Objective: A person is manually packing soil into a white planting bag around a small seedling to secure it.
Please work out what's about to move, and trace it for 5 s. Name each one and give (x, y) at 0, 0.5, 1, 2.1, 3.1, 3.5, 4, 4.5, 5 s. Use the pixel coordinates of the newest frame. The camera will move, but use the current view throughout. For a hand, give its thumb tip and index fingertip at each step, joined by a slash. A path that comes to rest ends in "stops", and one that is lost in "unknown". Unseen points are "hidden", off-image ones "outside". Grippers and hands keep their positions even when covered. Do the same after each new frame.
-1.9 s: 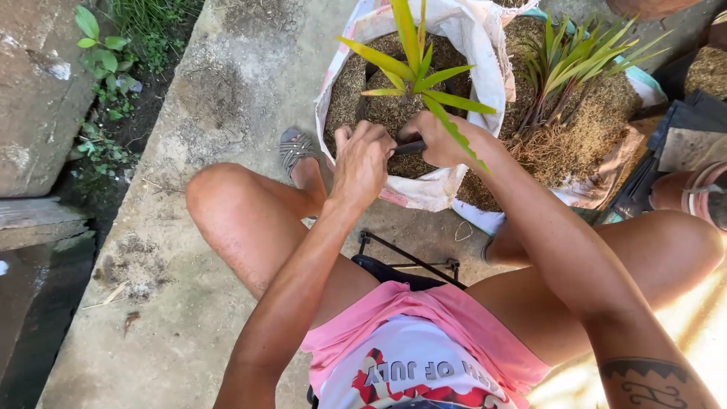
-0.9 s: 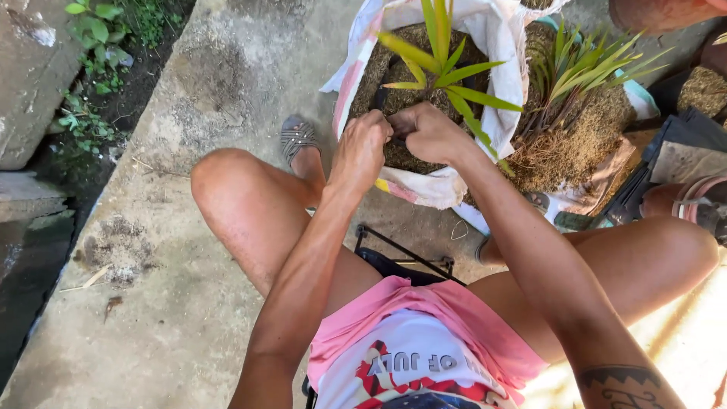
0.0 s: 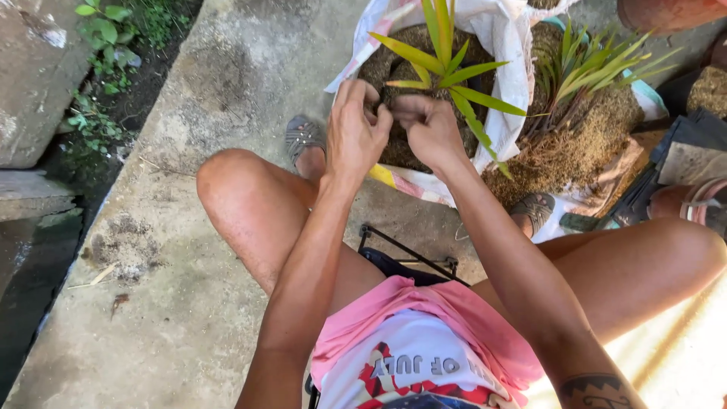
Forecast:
left hand: (380, 108)/(376, 99) (375, 108)/(380, 119) (379, 90)/(382, 104) (380, 96)/(384, 105) (390, 67)/(394, 61) (389, 57)/(405, 69) (411, 58)/(426, 50) (411, 80)/(414, 53) (419, 72)/(412, 54)
right hand: (408, 125)/(386, 102) (401, 123)/(376, 97) (396, 108)/(391, 73) (398, 116)/(394, 97) (452, 99)/(414, 70) (448, 117)/(415, 59) (441, 114)/(433, 92) (435, 119)/(436, 83) (440, 118)/(433, 79)

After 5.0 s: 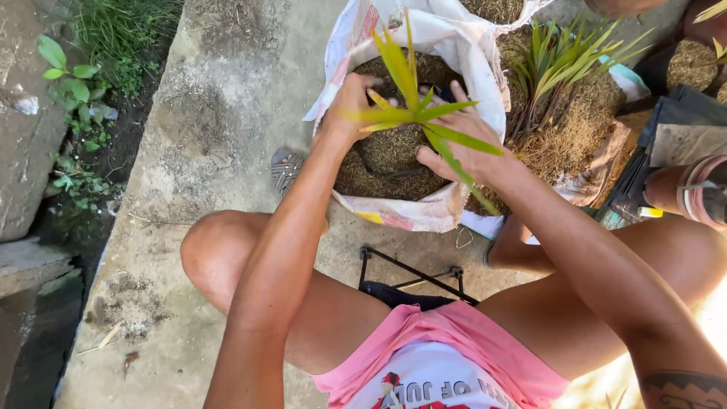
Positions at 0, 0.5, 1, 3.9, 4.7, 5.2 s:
left hand: (390, 100)/(380, 81) (366, 90)/(366, 94) (336, 29)/(339, 25) (335, 37)/(329, 31) (353, 94)/(356, 84) (353, 106)/(361, 86)
right hand: (416, 152)/(404, 107) (431, 126)/(440, 111) (507, 3)/(512, 15) unknown

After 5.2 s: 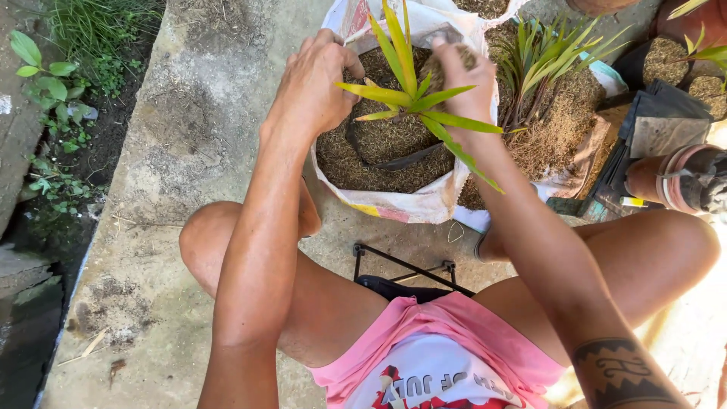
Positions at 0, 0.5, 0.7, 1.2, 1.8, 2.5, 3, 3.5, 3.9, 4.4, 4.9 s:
left hand: (352, 99)/(360, 80) (354, 98)/(357, 78) (356, 99)/(358, 73) (355, 99)/(357, 73) (357, 98)/(358, 72) (356, 99)/(356, 70) (355, 102)/(354, 78) (356, 103)/(353, 69) stops
right hand: (435, 43)/(448, 71) (427, 69)/(420, 80) (429, 70)/(421, 86) (423, 101)/(423, 67) (408, 98)/(417, 102) (408, 95)/(389, 91) (431, 130)/(417, 125) (415, 108)/(400, 99) (439, 146)/(407, 140) (450, 132)/(421, 122) (446, 150)/(409, 143)

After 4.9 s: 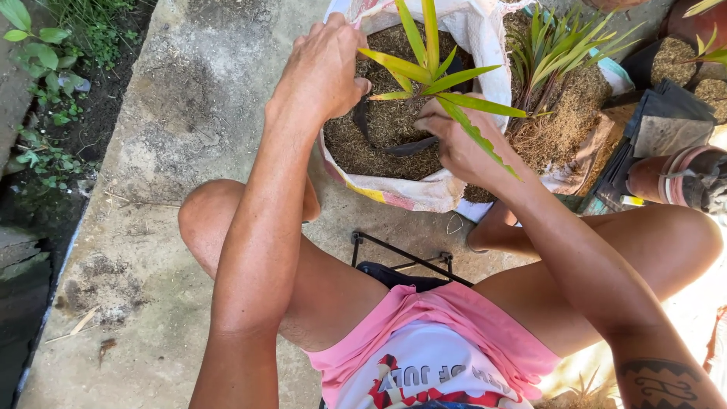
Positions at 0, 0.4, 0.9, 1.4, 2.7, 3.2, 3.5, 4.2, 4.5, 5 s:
left hand: (366, 88)/(362, 46) (364, 89)/(362, 45) (362, 90)/(359, 48) (355, 88)/(355, 60) (363, 97)/(361, 78) (364, 97)/(361, 79) (362, 98)/(360, 86) (374, 117)/(364, 114) (379, 130)/(366, 141) (375, 131)/(361, 126)
right hand: (458, 136)/(420, 127) (463, 132)/(434, 123) (462, 115)/(431, 106) outside unknown

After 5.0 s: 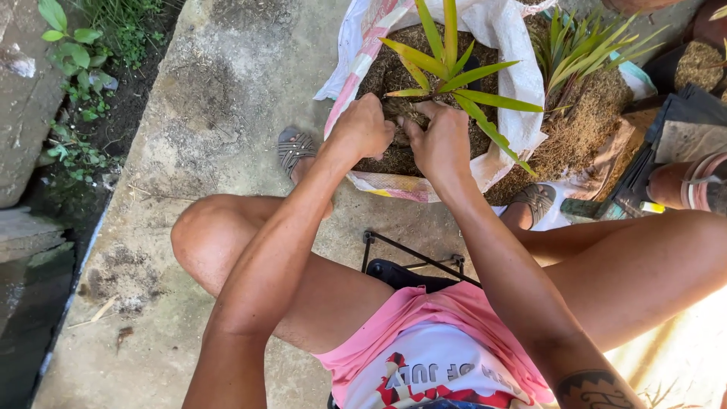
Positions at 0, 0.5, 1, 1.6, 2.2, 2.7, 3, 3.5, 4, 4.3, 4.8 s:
left hand: (389, 128)/(376, 124) (383, 127)/(374, 128) (376, 113)/(365, 110) (373, 111)/(407, 93) (382, 105)/(406, 106) (380, 76)/(392, 63) (378, 70)/(381, 80) (373, 76)/(388, 83) (375, 85)/(373, 84) (381, 86)/(379, 90) (374, 108)/(369, 108)
right hand: (404, 122)/(412, 107) (412, 143)/(395, 126) (401, 140)/(383, 113) (466, 111)/(449, 96) (460, 89)/(435, 77) (449, 89)/(418, 80) (422, 70)/(439, 88) (429, 84)/(438, 88) (425, 86)/(413, 91) (431, 95)/(444, 90) (516, 150)/(495, 108)

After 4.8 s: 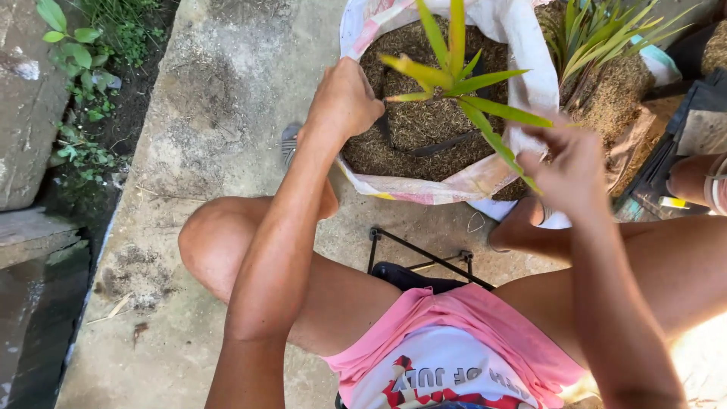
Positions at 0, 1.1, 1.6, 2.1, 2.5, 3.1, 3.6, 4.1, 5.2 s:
left hand: (374, 111)/(367, 113) (385, 114)/(377, 127) (386, 136)/(381, 153) (399, 143)/(387, 154) (401, 146)/(394, 158) (398, 141)/(394, 158) (430, 140)/(452, 133) (445, 160)/(464, 138) (469, 131)/(485, 101)
right hand: (523, 155)/(501, 111) (406, 141)/(388, 93) (420, 142)/(393, 115) (425, 147)/(387, 146) (432, 146)/(400, 152) (426, 150)/(398, 152) (471, 134)/(471, 148) (470, 130)/(470, 150) (489, 109)/(485, 111)

